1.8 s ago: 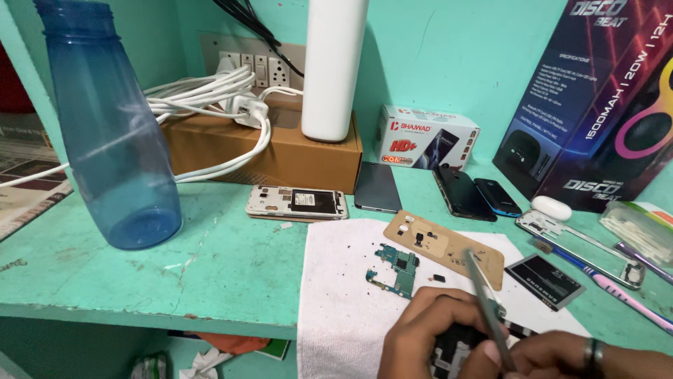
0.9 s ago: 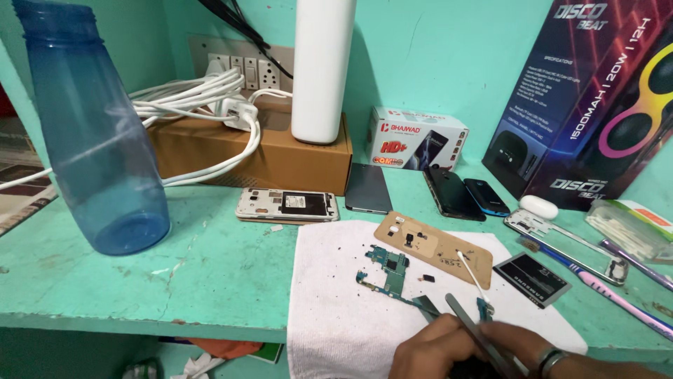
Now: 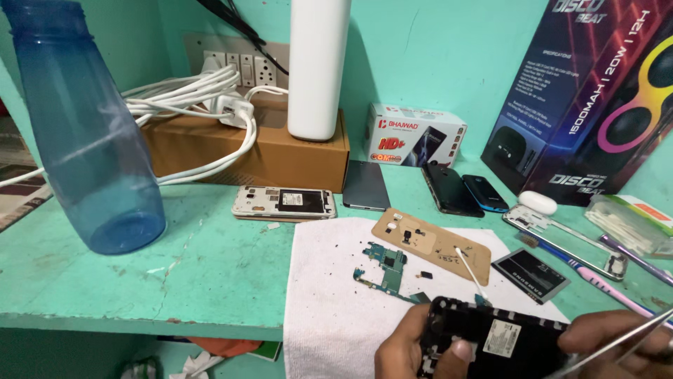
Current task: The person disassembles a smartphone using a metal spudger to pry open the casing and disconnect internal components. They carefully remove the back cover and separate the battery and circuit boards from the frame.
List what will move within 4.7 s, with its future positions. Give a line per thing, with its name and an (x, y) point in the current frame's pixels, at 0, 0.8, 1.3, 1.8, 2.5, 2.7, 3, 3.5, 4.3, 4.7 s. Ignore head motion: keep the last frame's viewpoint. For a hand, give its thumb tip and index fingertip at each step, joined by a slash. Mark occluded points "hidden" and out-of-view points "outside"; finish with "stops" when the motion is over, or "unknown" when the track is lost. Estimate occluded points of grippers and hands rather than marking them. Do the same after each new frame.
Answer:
black phone display frame with white label: (500, 345) (481, 345) (480, 352) (476, 352) (482, 361) (480, 364) (484, 363) (487, 358) (482, 364) (486, 359)
metal tweezers: (615, 343) (553, 316) (541, 331) (536, 316) (537, 311) (526, 292) (507, 270) (476, 257) (511, 275) (491, 254)
left hand: (461, 334)/(457, 316) (464, 340)/(462, 316) (462, 344)/(463, 317) (458, 343)/(462, 319) (461, 347)/(461, 321) (457, 346)/(460, 318) (455, 342)/(459, 321) (457, 341)/(458, 317) (455, 339)/(448, 310) (455, 348)/(455, 317)
right hand: (579, 344)/(579, 319) (522, 310)/(518, 310) (495, 302)/(515, 315) (487, 302)/(518, 299) (485, 303)/(516, 302) (479, 309)/(507, 298) (457, 292)/(485, 284) (434, 282)/(464, 274) (454, 300)/(485, 291) (443, 286)/(468, 285)

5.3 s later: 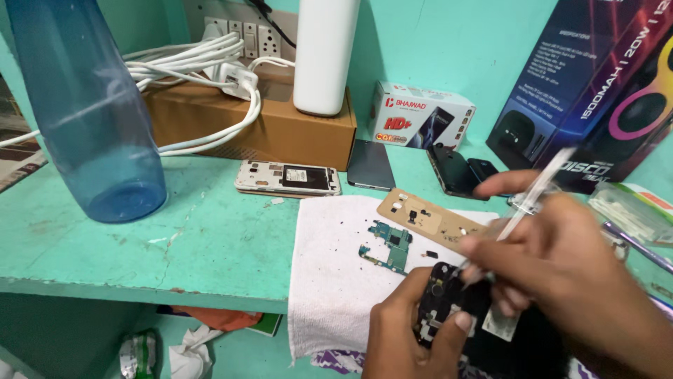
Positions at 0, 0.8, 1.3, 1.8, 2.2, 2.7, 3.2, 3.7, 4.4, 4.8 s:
black phone display frame with white label: (492, 326) (520, 320) (449, 321) (461, 347) (464, 339) (448, 328) (423, 303) (396, 294) (236, 278) (432, 236)
metal tweezers: (517, 216) (609, 274) (590, 365) (575, 356) (599, 324) (576, 317) (552, 303) (475, 231) (350, 290) (547, 200)
left hand: (459, 313)/(458, 281) (474, 313)/(438, 237) (441, 294)/(444, 274) (459, 319)/(458, 295) (446, 290)/(448, 279) (425, 281)/(427, 274) (397, 273)/(394, 263) (376, 278)/(373, 263) (335, 239)/(318, 218) (421, 206)/(420, 196)
right hand: (471, 241)/(484, 208) (585, 291)/(592, 278) (582, 337)/(580, 320) (574, 338)/(586, 311) (564, 333)/(602, 295) (538, 333)/(564, 306) (522, 310)/(551, 285) (488, 255)/(478, 242) (384, 253)/(394, 227) (517, 207)/(525, 189)

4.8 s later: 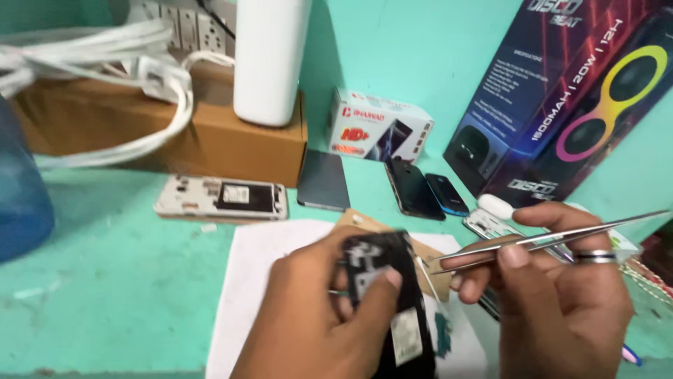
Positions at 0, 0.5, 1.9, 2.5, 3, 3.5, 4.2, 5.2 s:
black phone display frame with white label: (397, 321) (398, 314) (379, 279) (387, 279) (350, 301) (278, 279) (286, 290) (336, 292)
metal tweezers: (542, 240) (497, 172) (433, 183) (475, 120) (554, 247) (564, 264) stops
small flat metal pry blade: hidden hidden hidden hidden hidden hidden (411, 347) (418, 279)
left hand: (381, 280)/(380, 258) (383, 280)/(378, 272) (365, 260)/(346, 269) (369, 253)/(346, 241) (329, 276)/(313, 264) (270, 245)/(252, 229) (245, 232)/(250, 216) (317, 247)/(307, 250)
right hand: (505, 269)/(514, 241) (463, 203)/(464, 189) (401, 177)/(425, 165) (441, 162)/(436, 128) (570, 272)/(582, 270) outside (574, 359)/(563, 345) (473, 299)/(477, 298)

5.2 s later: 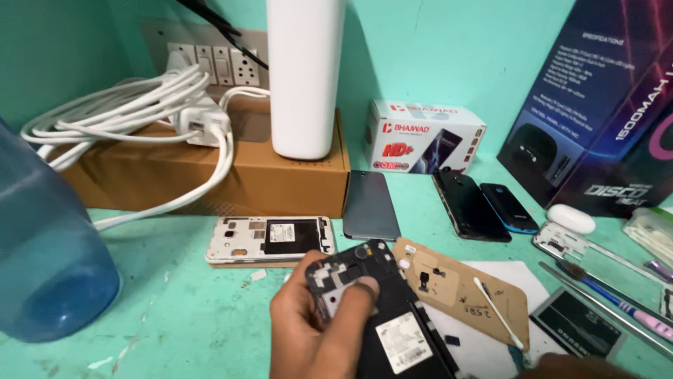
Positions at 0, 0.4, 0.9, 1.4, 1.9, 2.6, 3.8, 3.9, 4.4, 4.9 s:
black phone display frame with white label: (391, 332) (444, 344) (446, 346) (453, 350) (454, 353) (454, 354) (456, 339) stops
small flat metal pry blade: (463, 320) (465, 295) (465, 302) (458, 278) (450, 278) (436, 271) (442, 272) stops
left hand: (372, 286)/(363, 288) (425, 316)/(410, 302) (434, 331)/(411, 313) (438, 335)/(414, 316) (441, 333)/(417, 311) (434, 329)/(412, 309) (437, 326)/(415, 307) (439, 324)/(413, 307) (436, 325)/(415, 305) (431, 327)/(411, 308)
right hand: (516, 343)/(519, 341) (497, 311)/(501, 314) (486, 319)/(479, 282) (482, 306)/(472, 275) (470, 308)/(461, 274) (456, 280)/(451, 270) (460, 280)/(458, 264) (457, 279)/(445, 262) (460, 282)/(455, 261) (463, 280)/(457, 269)

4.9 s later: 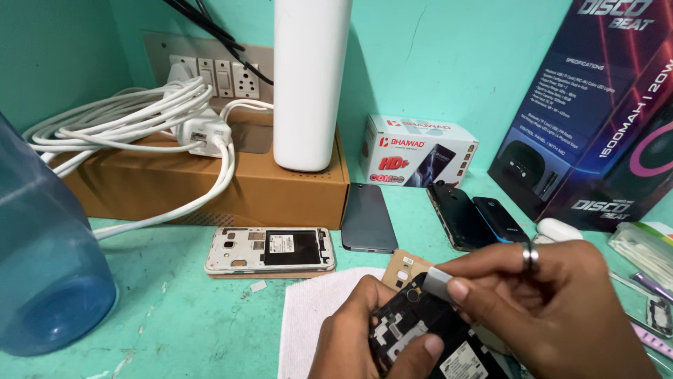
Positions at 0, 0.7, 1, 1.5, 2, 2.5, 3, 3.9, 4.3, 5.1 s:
black phone display frame with white label: (450, 353) (448, 349) (444, 353) (430, 356) (442, 359) stops
small flat metal pry blade: (439, 283) (433, 283) (430, 280) (422, 280) (415, 280) (419, 280) (420, 280) (415, 282) (418, 282) (413, 277)
left hand: (430, 336)/(409, 318) (430, 333)/(408, 322) (429, 332)/(408, 316) (420, 329)/(404, 321) (414, 326)/(401, 322) (417, 327)/(401, 323) (416, 329)/(396, 322) (412, 321)/(397, 315) (414, 324)/(401, 315) (414, 327)/(399, 314)
right hand: (458, 290)/(452, 279) (451, 297)/(448, 281) (445, 296)/(441, 280) (444, 305)/(467, 315) (420, 276)/(451, 296) (413, 273)/(467, 295) (416, 277)/(435, 291) (405, 272)/(431, 298) (409, 275)/(437, 291) (408, 272)/(435, 291)

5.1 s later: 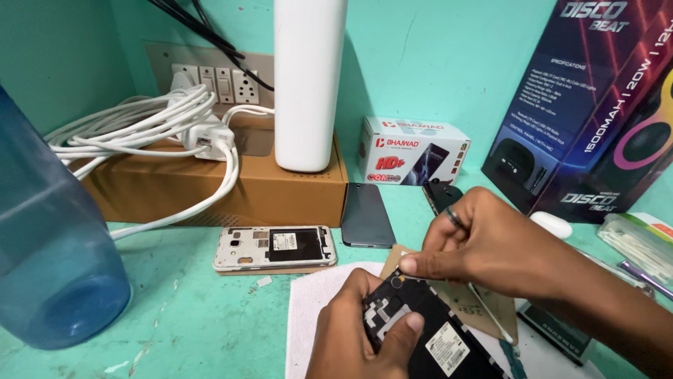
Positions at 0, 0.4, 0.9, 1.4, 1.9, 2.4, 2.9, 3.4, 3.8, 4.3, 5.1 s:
small flat metal pry blade: (408, 270) (414, 269) (411, 272) (414, 277) (417, 278) (418, 279) (409, 268) (415, 277) (410, 272) (415, 275) (428, 278)
right hand: (403, 265)/(429, 282) (415, 267)/(433, 277) (395, 263)/(417, 265) (405, 273)/(451, 285) (406, 274)/(442, 292) (406, 276)/(444, 292) (404, 269)/(433, 277) (411, 271)/(438, 281) (418, 271)/(444, 271) (412, 275)/(440, 278) (414, 269)/(445, 300)

